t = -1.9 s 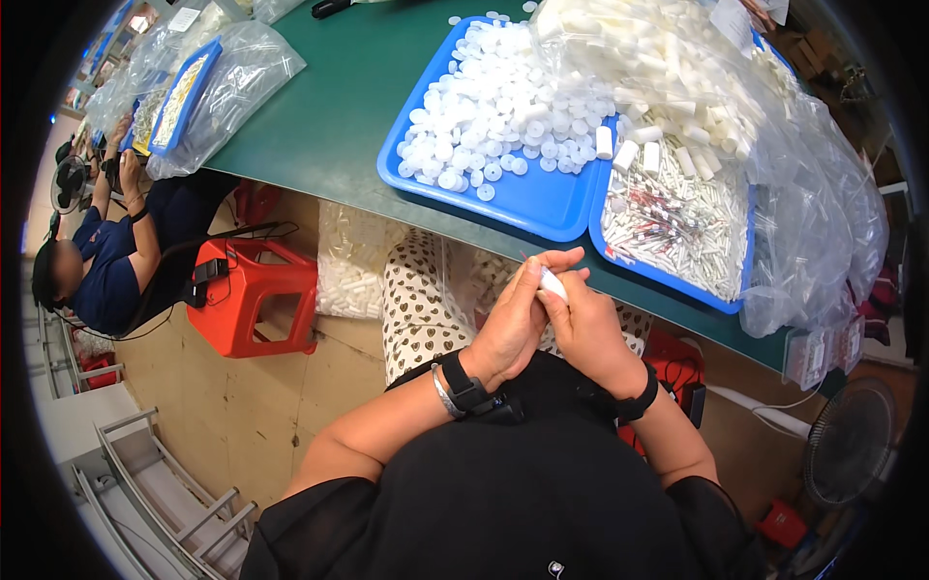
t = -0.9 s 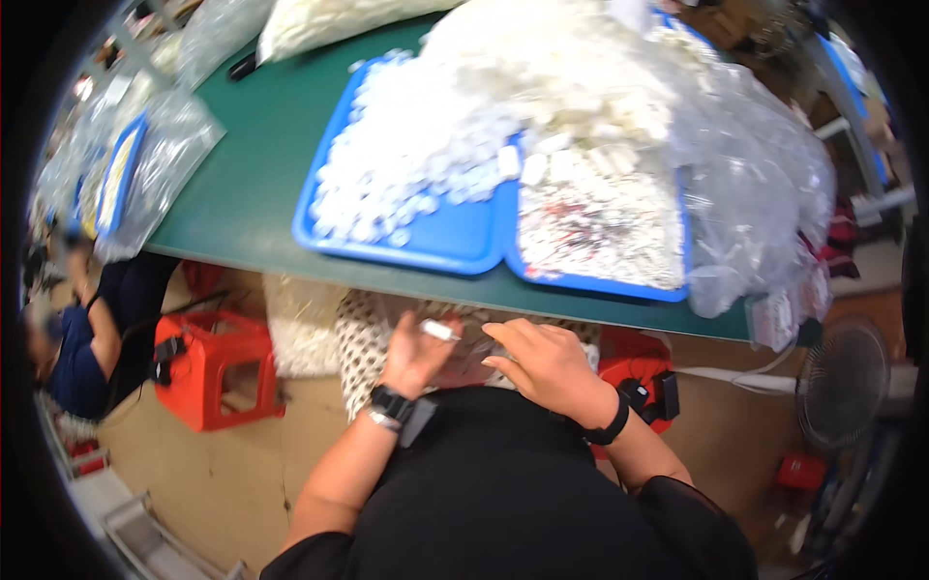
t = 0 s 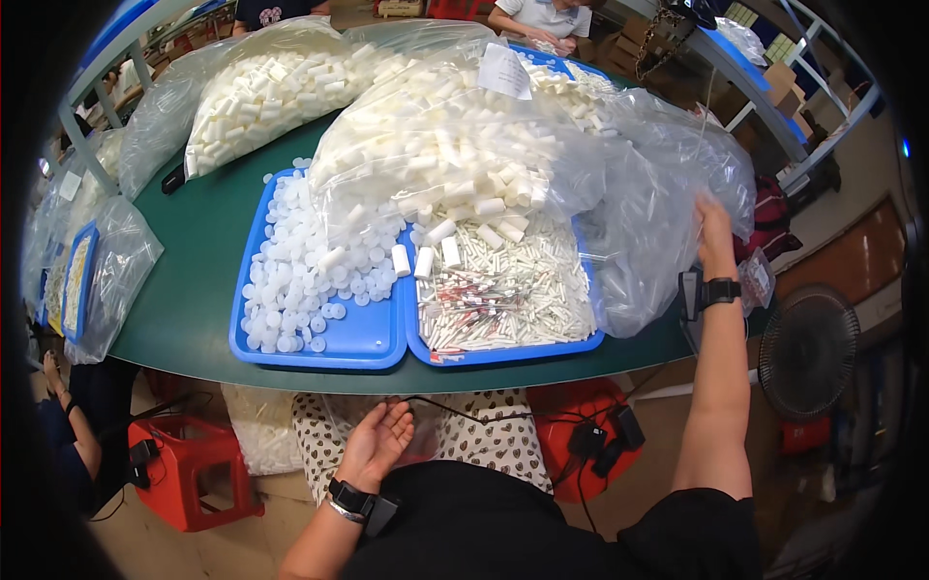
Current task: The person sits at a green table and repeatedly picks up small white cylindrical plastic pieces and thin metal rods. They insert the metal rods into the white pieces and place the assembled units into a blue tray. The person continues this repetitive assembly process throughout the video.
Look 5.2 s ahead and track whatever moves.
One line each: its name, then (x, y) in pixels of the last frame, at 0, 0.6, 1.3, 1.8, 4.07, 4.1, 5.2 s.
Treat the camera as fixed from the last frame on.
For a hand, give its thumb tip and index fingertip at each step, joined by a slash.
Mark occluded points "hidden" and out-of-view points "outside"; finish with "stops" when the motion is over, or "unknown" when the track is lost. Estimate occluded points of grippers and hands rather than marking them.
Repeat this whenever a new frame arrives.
large clear plastic bag: (665, 203) (667, 199) (665, 202) (617, 237) stops
left hand: (380, 404)/(394, 401) (413, 402)/(431, 397) (429, 406)/(451, 404) (379, 372)/(386, 357) (404, 390)/(421, 382) (403, 390)/(421, 382) (420, 399)/(440, 392)
right hand: (696, 194)/(689, 192) (720, 141)/(706, 132) (656, 215)/(656, 208) (683, 235)/(689, 210) (482, 394)/(470, 386) (483, 395)/(470, 386) (441, 412)/(446, 407)

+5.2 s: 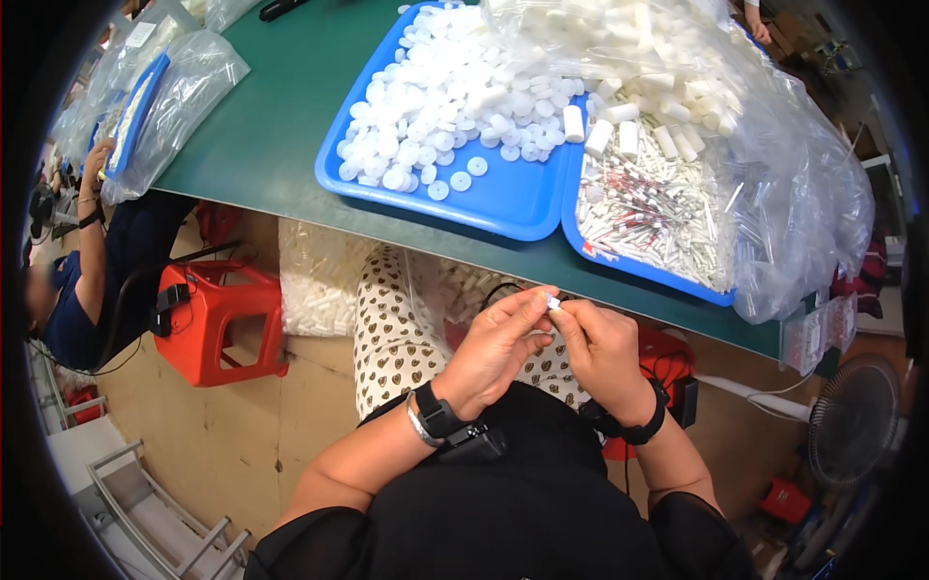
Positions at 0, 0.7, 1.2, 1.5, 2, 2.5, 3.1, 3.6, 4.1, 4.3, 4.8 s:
white plastic cylinder: (629, 138) (629, 138) (629, 138) (629, 138) (629, 138) (636, 134) (593, 280) (580, 291) (560, 304) (553, 300) (550, 317)
small translucent plastic disc: (550, 300) (538, 288) (528, 268) (529, 263) (552, 281) (544, 285) hidden hidden (545, 287) (537, 292) (524, 302)
thin wired pin with white tip: (556, 304) (559, 306) (557, 285) (558, 279) (559, 289) (562, 305) (585, 304) (565, 323) (569, 298) hidden hidden
left hand: (535, 295)/(555, 292) (524, 279)/(542, 275) (513, 264)/(534, 256) (516, 261)/(534, 251) (544, 285)/(559, 264) (531, 276)/(553, 269) (564, 292)/(584, 271) (555, 291)/(573, 290) (534, 289)/(550, 275) (529, 288)/(545, 272) (548, 305)/(553, 288)
right hand: (555, 317)/(561, 313) (626, 241)/(630, 240) (603, 295)/(612, 280) (590, 301)/(601, 293) (571, 295)/(563, 292) (640, 146)/(638, 123) (592, 289)/(587, 269) (575, 312)/(576, 290) (548, 312)/(565, 297) (574, 300)/(570, 293) (707, 227)/(723, 214)

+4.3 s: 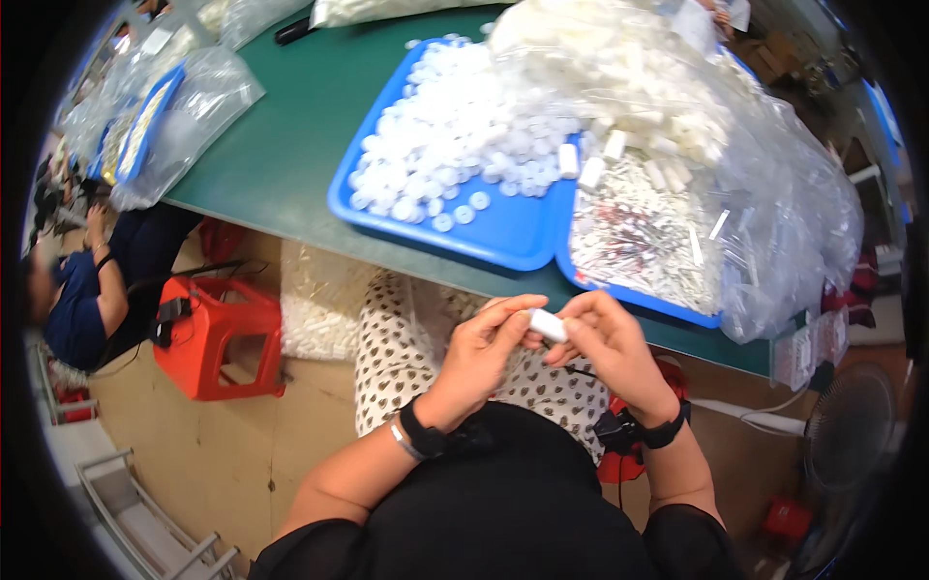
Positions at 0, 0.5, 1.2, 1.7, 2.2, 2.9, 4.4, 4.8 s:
white plastic cylinder: (547, 325) (548, 340) (536, 327) (529, 329) (524, 336) (525, 339) (495, 353) (498, 354)
small translucent plastic disc: (533, 318) (520, 327) (507, 322) (507, 331) (514, 335) hidden (490, 343) (492, 340)
thin metal rod: hidden (698, 245) (564, 328) (556, 328) hidden hidden hidden hidden
left hand: (525, 314)/(540, 300) (543, 329)/(548, 314) (524, 307)/(540, 313) (533, 331)/(539, 316) (544, 338)/(561, 300) (517, 311)/(546, 298) (473, 317)/(520, 306) (487, 325)/(523, 314)
right hand: (566, 325)/(563, 319) (693, 253)/(709, 240) (571, 351)/(576, 321) (556, 346)/(561, 320) (535, 350)/(530, 325) (523, 345)/(527, 326) (505, 354)/(495, 354) (494, 360)/(501, 345)

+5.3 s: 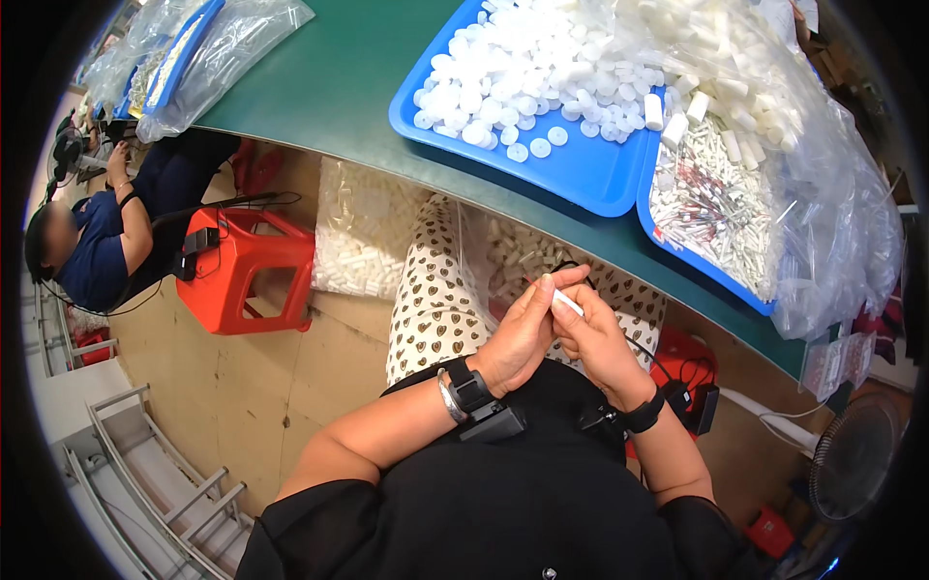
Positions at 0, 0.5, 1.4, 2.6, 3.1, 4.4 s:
left hand: (544, 274)/(583, 274) (540, 259)/(582, 267) (546, 275)/(582, 279) (551, 156)/(554, 142) (603, 153)/(607, 133) (566, 252)/(582, 246)
right hand: (559, 302)/(553, 303) (577, 283)/(550, 304) (573, 287)/(554, 318) (702, 222)/(703, 216) (733, 217)/(735, 205) (629, 292)/(635, 285)

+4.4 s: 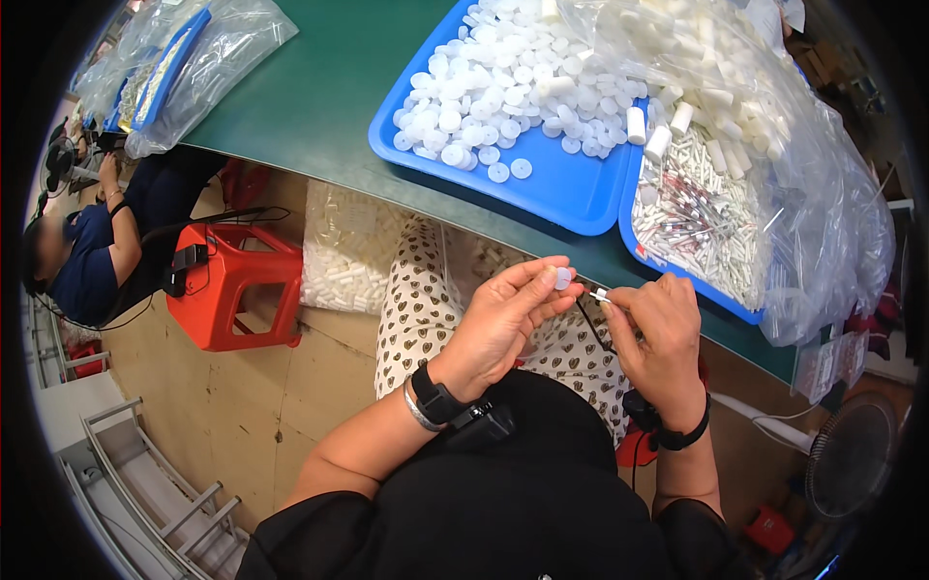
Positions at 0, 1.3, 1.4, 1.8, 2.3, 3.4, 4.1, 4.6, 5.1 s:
white plastic cylinder: (658, 142) (658, 142) (658, 142) (658, 142) (658, 142) (658, 142) (650, 146) (620, 271) (611, 310)
small translucent plastic disc: (560, 277) (568, 283) (572, 283) (567, 274) (571, 245) (587, 239) (580, 255) (598, 263) (603, 290)
thin wired pin with white tip: (598, 294) (585, 309) (588, 311) (590, 295) (597, 267) (614, 254) (603, 274) (619, 287) hidden
left hand: (548, 269)/(565, 262) (551, 273)/(575, 275) (556, 274)/(578, 274) (554, 267)/(572, 258) (556, 238)/(575, 231) (578, 238)/(593, 221) (564, 249)/(587, 238) (581, 261)/(603, 248) (599, 288)/(613, 273)
right hand: (612, 308)/(619, 302) (672, 251)/(674, 241) (672, 251)/(671, 244) (681, 241)/(681, 234) (670, 250)/(669, 243) (643, 269)/(649, 262) (674, 161)/(661, 136) (620, 291)/(635, 274) (627, 305)/(627, 303)

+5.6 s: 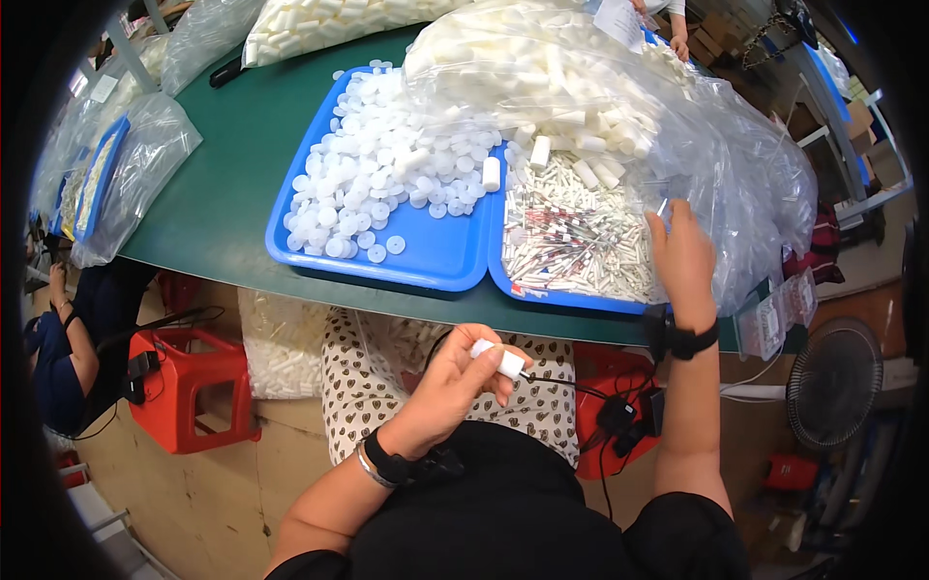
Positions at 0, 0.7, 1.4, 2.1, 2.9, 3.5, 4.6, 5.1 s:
white plastic cylinder: (502, 361) (483, 341) (475, 346) (482, 351) (460, 357) (454, 357) (453, 368) (457, 372)
small translucent plastic disc: (478, 348) (453, 339) (453, 348) (465, 351) hidden hidden hidden (446, 363)
thin metal rod: (662, 209) (510, 340) (499, 345) hidden hidden hidden hidden hidden
left hand: (498, 353)/(503, 338) (472, 328)/(483, 331) (478, 348)/(481, 328) (453, 334)/(492, 312) (441, 337)/(472, 322) (422, 341)/(467, 328) (438, 348)/(473, 342) (423, 341)/(474, 334)
right hand: (655, 218)/(672, 210) (525, 356)/(521, 327) (503, 360)/(499, 336) (484, 360)/(484, 340) (465, 367)/(462, 345) (448, 366)/(449, 349) (450, 373)/(449, 372) (463, 356)/(447, 379)

